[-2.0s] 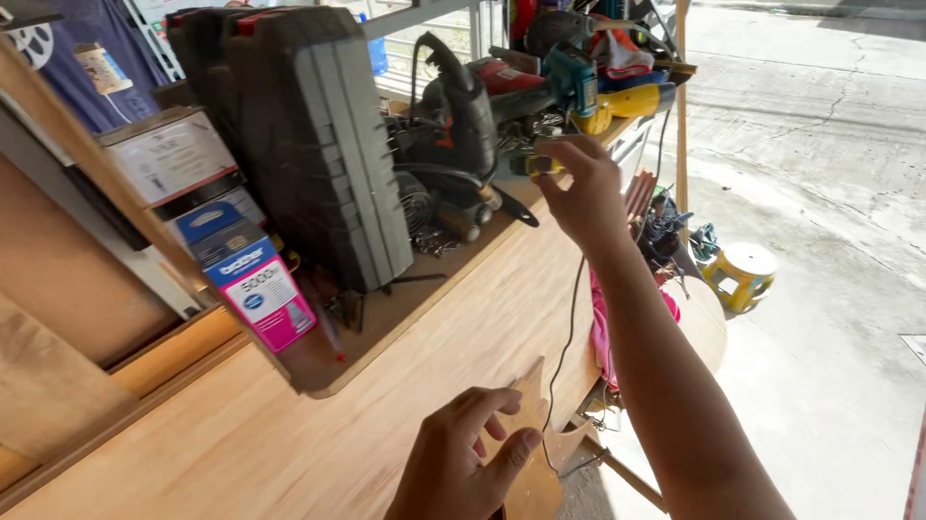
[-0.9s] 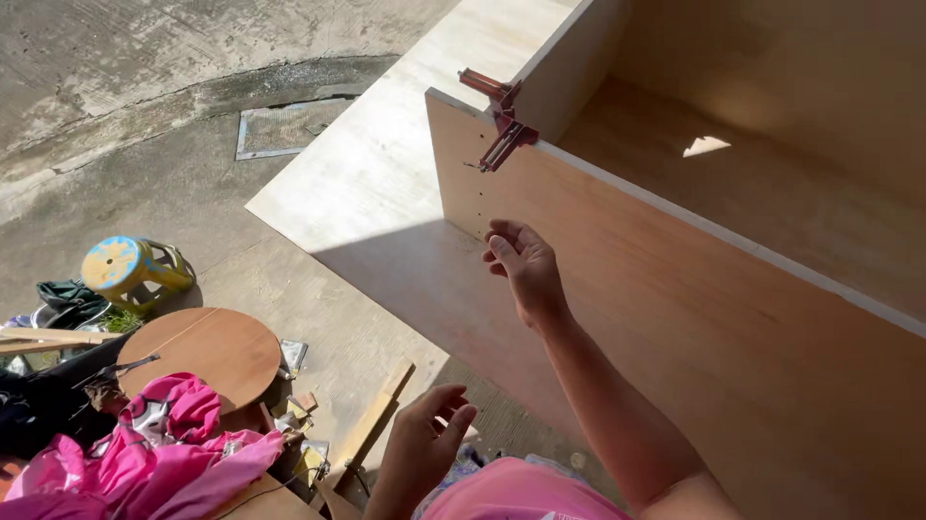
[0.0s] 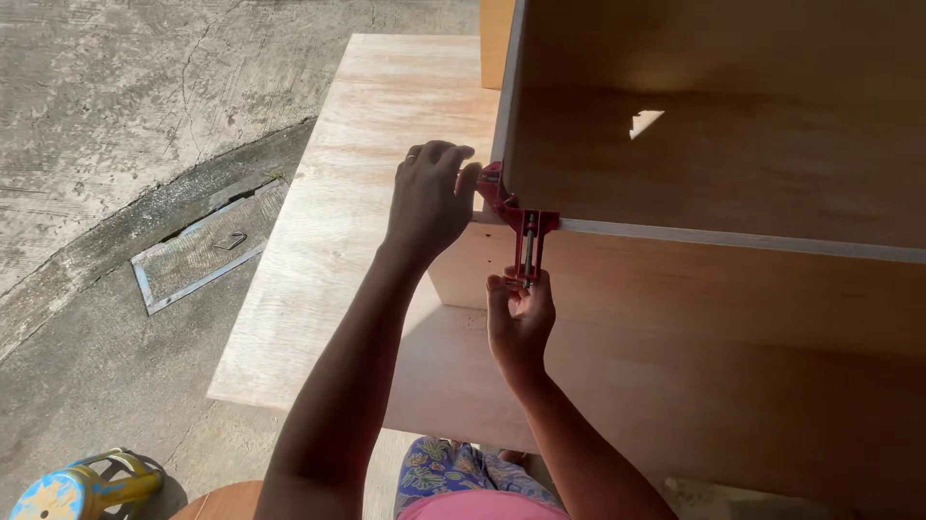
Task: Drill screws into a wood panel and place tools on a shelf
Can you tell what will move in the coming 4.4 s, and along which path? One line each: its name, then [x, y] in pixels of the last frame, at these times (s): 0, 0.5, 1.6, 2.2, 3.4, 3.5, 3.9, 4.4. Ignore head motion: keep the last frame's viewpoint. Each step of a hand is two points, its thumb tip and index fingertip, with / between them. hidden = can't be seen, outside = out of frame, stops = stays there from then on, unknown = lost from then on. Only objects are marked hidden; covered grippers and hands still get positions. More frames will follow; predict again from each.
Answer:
red corner clamp: [511, 214] [521, 210] [537, 215] [493, 202] [529, 210] [527, 214] [514, 205] [519, 201]
left hand: [477, 165]/[473, 153] [516, 166]/[489, 196] [514, 167]/[507, 183] [466, 167]/[461, 190] [482, 164]/[484, 178] [484, 170]/[485, 182] [459, 172]/[470, 176] [466, 168]/[485, 166]
right hand: [493, 276]/[504, 273] [540, 293]/[544, 284] [529, 311]/[545, 296] [429, 221]/[461, 193] [461, 196]/[513, 171] stops

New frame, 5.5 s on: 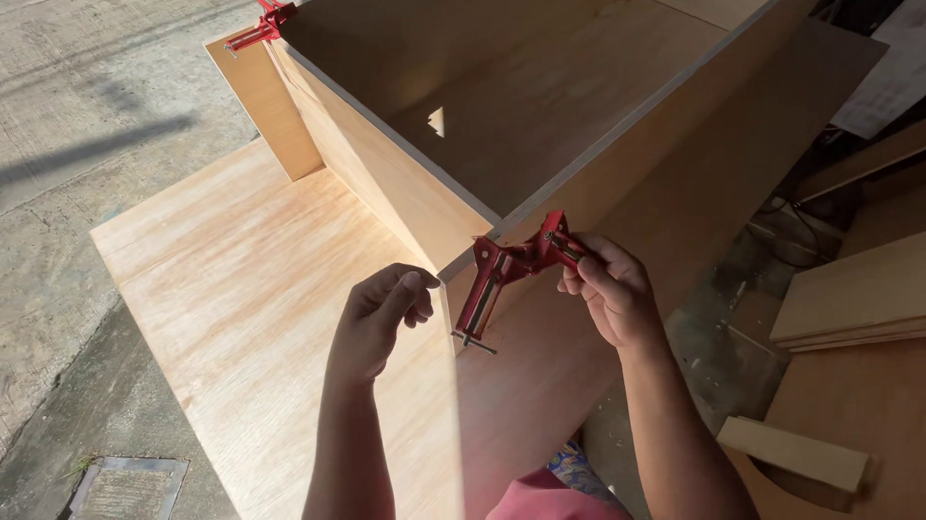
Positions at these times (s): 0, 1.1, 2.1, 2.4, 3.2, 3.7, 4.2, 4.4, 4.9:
red corner clamp: [524, 257] [459, 418] [434, 426] [410, 425] [421, 437] stops
left hand: [415, 275]/[430, 278] [470, 277]/[463, 260] [409, 468]/[412, 459] outside outside [91, 464]/[108, 446] [111, 292]/[129, 285] [116, 259]/[132, 262] [156, 246]/[169, 245]
right hand: [578, 262]/[564, 245] [489, 419]/[484, 409] [465, 439]/[464, 430] [440, 429]/[451, 410] [263, 489]/[266, 476] [186, 322]/[190, 315] [205, 90]/[220, 89] [239, 45]/[245, 56] [249, 52]/[265, 47]

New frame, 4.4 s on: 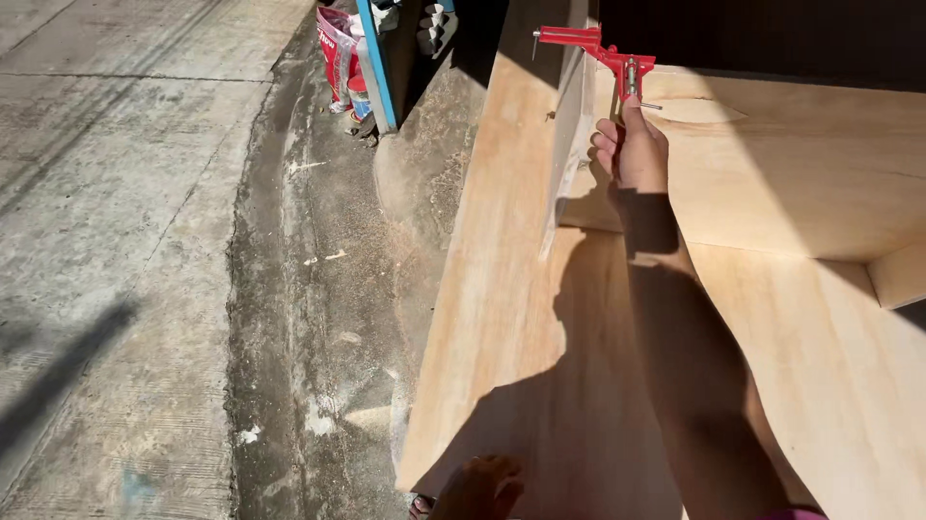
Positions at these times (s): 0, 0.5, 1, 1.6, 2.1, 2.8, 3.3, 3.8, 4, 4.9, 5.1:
red corner clamp: [605, 55] [606, 41] [606, 38] [602, 28] [586, 38] [595, 41] outside outside outside outside outside
left hand: [519, 478]/[520, 467] [518, 428]/[517, 417] [538, 424]/[537, 418] [542, 431]/[543, 422] [459, 443]/[460, 441] [347, 310]/[355, 309] [490, 71]/[507, 92] [549, 42]/[532, 71] [542, 31]/[540, 51] [600, 31]/[601, 45] [603, 11]/[601, 37]
right hand: [632, 93]/[617, 109] [608, 103]/[615, 88] [631, 83]/[656, 84] [613, 93]/[618, 73] [645, 78]/[642, 72] [648, 113]/[650, 113] [609, 74]/[612, 70] [520, 57]/[535, 61] [538, 59]/[544, 71] [556, 26]/[554, 35] [556, 36]/[553, 55]

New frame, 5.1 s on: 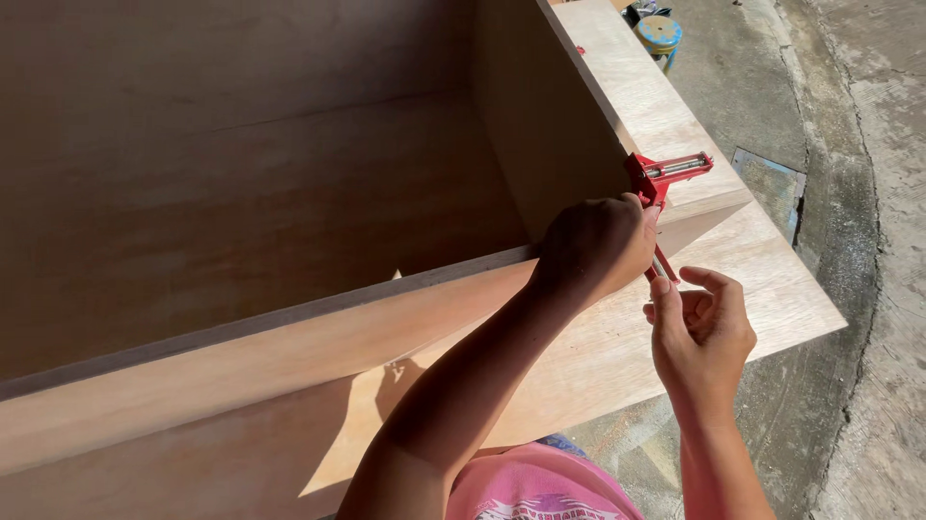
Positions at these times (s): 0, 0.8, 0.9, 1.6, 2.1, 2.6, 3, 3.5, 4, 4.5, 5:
red corner clamp: [655, 199] [656, 202] [657, 202] [657, 200] [655, 208] [654, 206] [657, 208] [652, 207] [667, 201] [490, 319] outside
left hand: [657, 216]/[624, 230] [657, 216]/[621, 226] [657, 214]/[621, 225] [660, 212]/[621, 224] [659, 219]/[619, 228] [651, 216]/[613, 235] [656, 221]/[614, 231] [656, 218]/[618, 227] [676, 197]/[644, 195] [480, 330]/[480, 303] outside
right hand: [662, 278]/[684, 272] [656, 273]/[662, 314] [659, 271]/[657, 313] [647, 273]/[625, 303] [610, 288]/[610, 279] [817, 258]/[808, 236] [658, 288]/[672, 283] [657, 301]/[663, 273] [675, 335]/[669, 323] [566, 351]/[551, 353] outside

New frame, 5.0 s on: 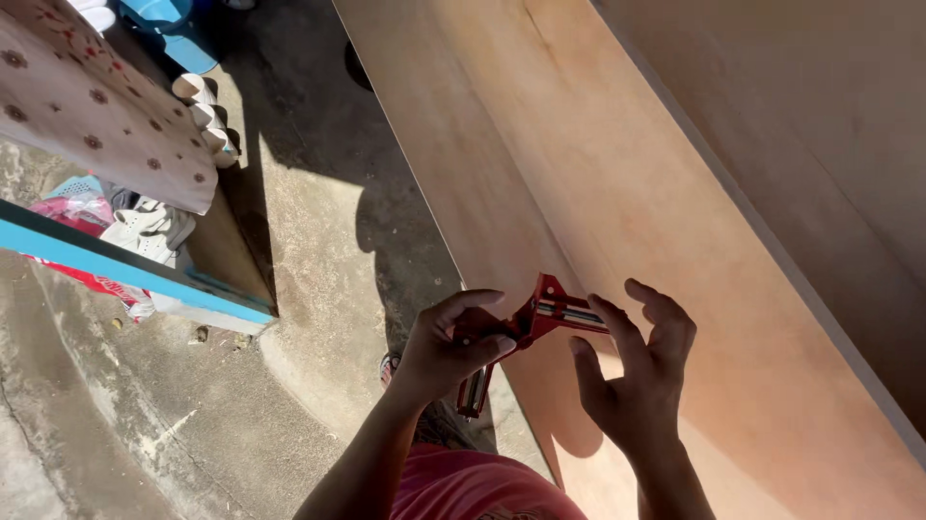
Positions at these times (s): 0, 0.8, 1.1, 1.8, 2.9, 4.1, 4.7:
red corner clamp: [521, 329] [412, 84] [411, 65] stops
left hand: [507, 343]/[501, 301] [383, 115]/[383, 105] [381, 85]/[388, 85] outside outside outside outside
right hand: [581, 334]/[590, 303] [430, 93]/[440, 101] [426, 78]/[439, 77] outside outside outside outside

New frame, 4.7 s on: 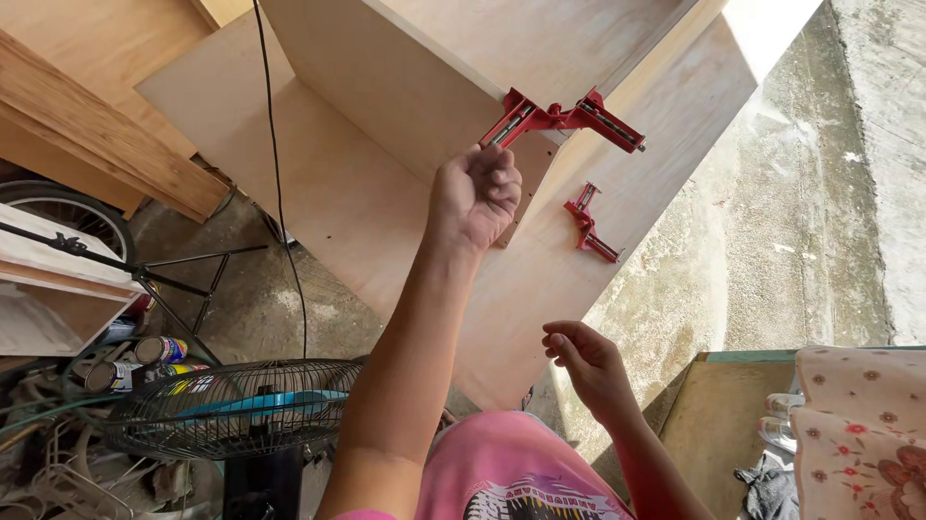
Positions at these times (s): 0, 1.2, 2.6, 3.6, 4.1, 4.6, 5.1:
red corner clamp: [557, 118] [553, 117] [563, 222] [418, 370] hidden hidden hidden
left hand: [480, 146]/[489, 153] [499, 149]/[463, 124] [569, 326]/[556, 328] outside outside outside [58, 122]/[77, 122]
right hand: [555, 337]/[543, 332] [596, 132]/[595, 101] [563, 249]/[582, 198] outside [57, 501]/[32, 466] [30, 361]/[30, 314] [108, 67]/[132, 60]

